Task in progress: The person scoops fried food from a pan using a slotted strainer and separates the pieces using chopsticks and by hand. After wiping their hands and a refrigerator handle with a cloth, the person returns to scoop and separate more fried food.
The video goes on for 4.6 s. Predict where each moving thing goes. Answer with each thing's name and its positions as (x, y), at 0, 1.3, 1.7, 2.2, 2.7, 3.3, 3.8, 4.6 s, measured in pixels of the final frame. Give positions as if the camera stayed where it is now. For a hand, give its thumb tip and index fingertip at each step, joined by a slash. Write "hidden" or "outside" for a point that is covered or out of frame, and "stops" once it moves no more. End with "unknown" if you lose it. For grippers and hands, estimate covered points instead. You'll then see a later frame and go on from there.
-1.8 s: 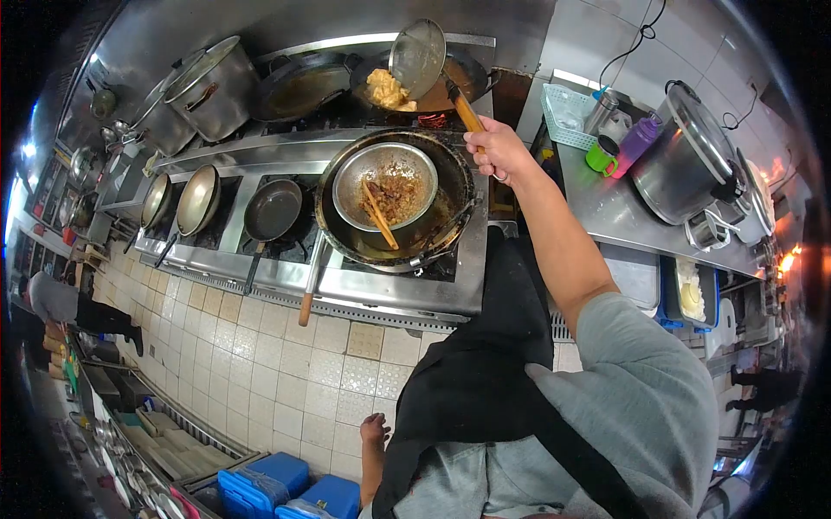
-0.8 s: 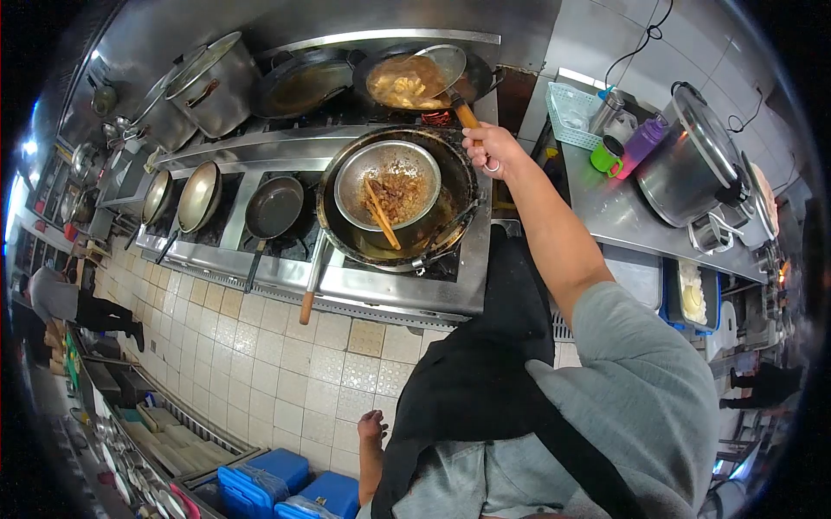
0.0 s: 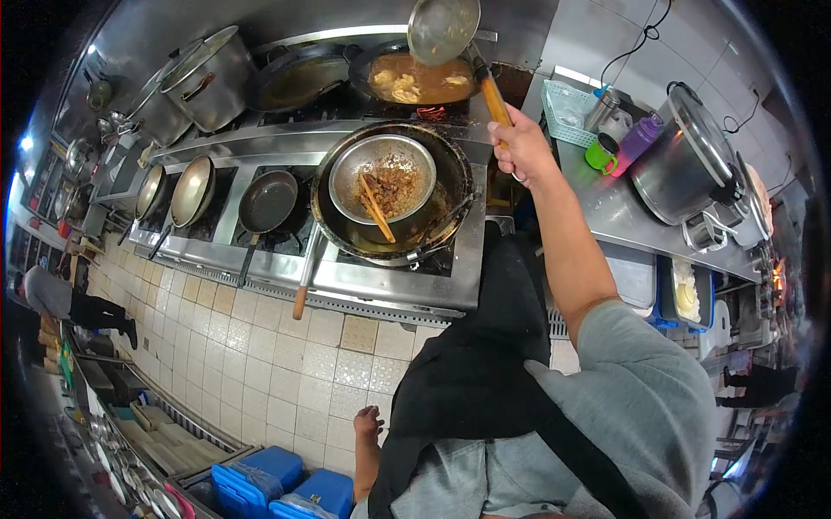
wire mesh strainer with wooden handle: (449, 36) (389, 88) (479, 50) (440, 78) (424, 67) (416, 58) (458, 62) (440, 115)
right hand: (491, 128)/(488, 109) (502, 238)/(500, 197) (508, 149)/(515, 124) (464, 122)/(467, 124) (468, 145)/(465, 126) (483, 155)/(483, 120) (485, 138)/(485, 124) (495, 128)/(489, 134)

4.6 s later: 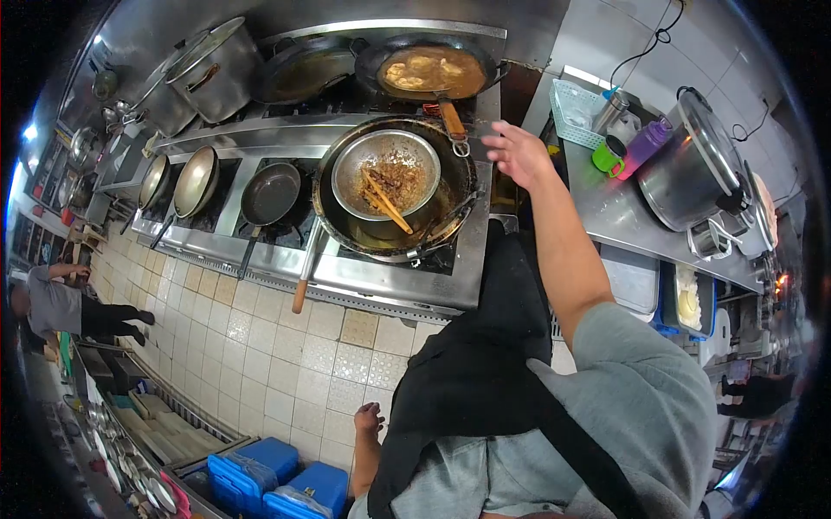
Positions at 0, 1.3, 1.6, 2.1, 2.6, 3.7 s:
left hand: (378, 404)/(375, 402) (376, 394)/(373, 392) (380, 410)/(377, 408) (380, 405)/(378, 404) (385, 403)/(382, 404) (256, 403)/(259, 405)
right hand: (501, 127)/(495, 132) (541, 272)/(550, 249) (553, 300)/(558, 295) (557, 377)/(556, 378) (517, 326)/(518, 327) (203, 283)/(209, 276)

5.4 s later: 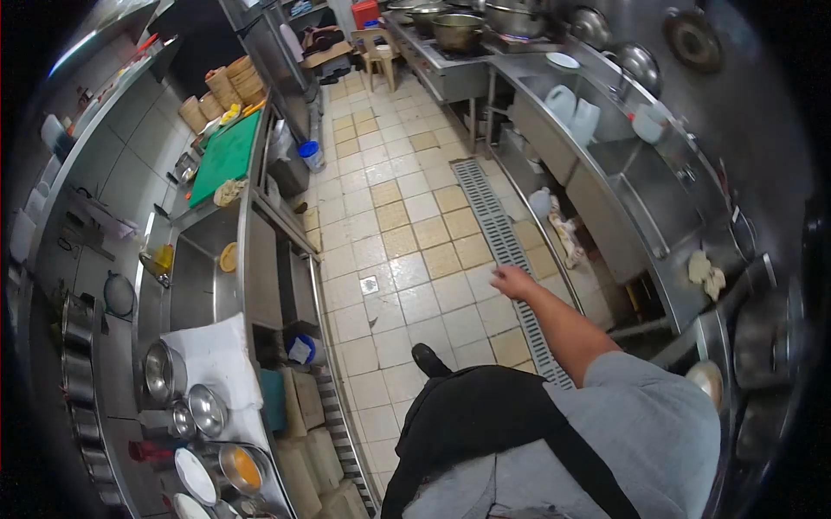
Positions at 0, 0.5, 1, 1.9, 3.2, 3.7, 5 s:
purple and white striped cloth: (291, 42) (291, 42) (291, 42) (291, 42) (291, 42) (298, 28) (367, 22)
left hand: (412, 473)/(410, 469) (320, 258)/(319, 261) (338, 288)/(339, 279) (316, 136)/(315, 142) (291, 35)/(287, 39) (292, 21)/(291, 23) (362, 18)/(370, 19)
right hand: (496, 287)/(498, 279) (531, 337)/(527, 332) (426, 136)/(430, 138) (430, 119)/(430, 121) (387, 61)/(390, 62) (355, 91)/(355, 96) (342, 19)/(357, 14)

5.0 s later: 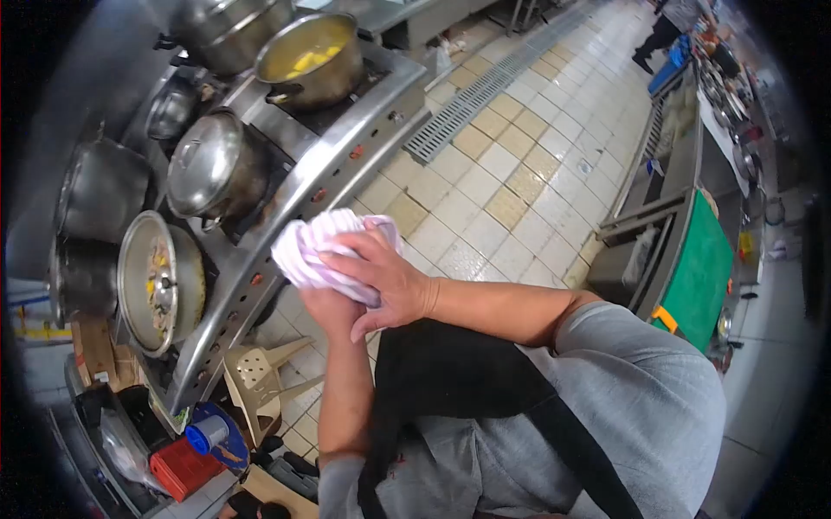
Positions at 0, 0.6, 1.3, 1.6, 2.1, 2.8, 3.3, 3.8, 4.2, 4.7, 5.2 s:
purple and white striped cloth: (327, 249) (448, 282) (468, 285) (437, 255) (419, 301) (384, 325) (475, 290) (523, 371) (490, 292) (409, 285) (418, 289)
left hand: (323, 255)/(315, 237) (348, 276)/(346, 274) (359, 328)/(355, 333) (360, 332)/(357, 335) (367, 359)/(366, 363) (357, 372)/(360, 373) (358, 360)/(360, 366) (353, 347)/(352, 349) (357, 325)/(354, 328) (356, 341)/(355, 345) (362, 358)/(364, 362)
right hand: (359, 340)/(328, 257) (444, 285)/(438, 271) (462, 284)/(471, 290) (437, 253)/(451, 266) (411, 303)/(420, 301) (390, 322)/(385, 317) (456, 296)/(461, 280) (521, 356)/(514, 359) (483, 306)/(487, 302) (428, 304)/(430, 303) (421, 298)/(426, 297)

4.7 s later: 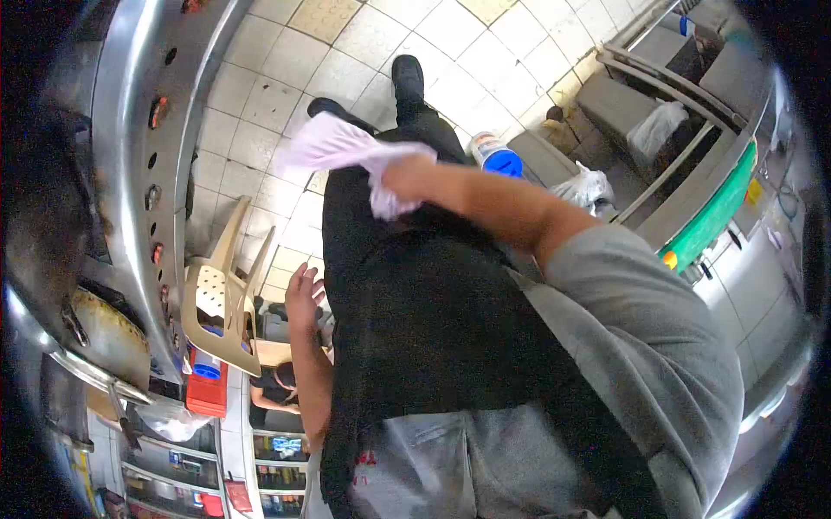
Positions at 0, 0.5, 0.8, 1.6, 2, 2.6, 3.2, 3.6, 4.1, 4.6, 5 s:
purple and white striped cloth: (357, 156) (372, 150) (433, 191) (492, 158) (484, 136) (379, 173) (586, 45) (605, 153) (487, 298) (441, 393) (407, 410)
left hand: (310, 271)/(308, 264) (325, 285)/(327, 278) (318, 287)/(320, 277) (277, 294)/(276, 283) (287, 294)/(281, 277) (324, 303)/(321, 294) (299, 230)/(293, 216) (298, 137)/(289, 95) (450, 319)/(473, 302) (442, 412)/(452, 403) (405, 432)/(419, 426)
right hand: (394, 192)/(395, 186) (378, 172)/(385, 166) (440, 205)/(432, 186) (504, 175)/(504, 169) (492, 156)/(499, 145) (399, 196)/(397, 184) (601, 62)/(606, 50) (654, 264)/(674, 239) (515, 354)/(536, 332) (424, 421)/(459, 416) (401, 434)/(417, 434)

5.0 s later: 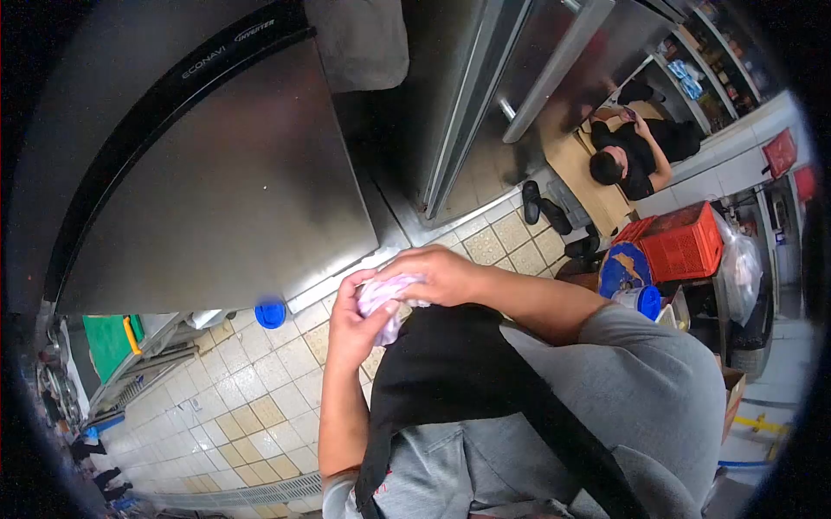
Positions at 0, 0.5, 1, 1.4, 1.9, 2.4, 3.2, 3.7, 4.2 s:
purple and white striped cloth: (383, 298) (555, 149) (534, 118) (516, 132) (494, 140) (494, 140) hidden hidden hidden
left hand: (392, 304)/(373, 274) (418, 241)/(405, 215) (518, 98)/(515, 72) (493, 102)/(485, 101) (368, 269)/(360, 267) (363, 460)/(360, 460) (343, 474)/(343, 472) (261, 496)/(269, 496) (216, 489)/(221, 487)
right hand: (404, 298)/(380, 274) (599, 99)/(601, 90) (563, 76)/(534, 68) (570, 73)/(557, 62) (424, 235)/(417, 228) (419, 270)/(420, 272) (178, 419)/(179, 415) (217, 348)/(222, 346) (156, 385)/(158, 380)

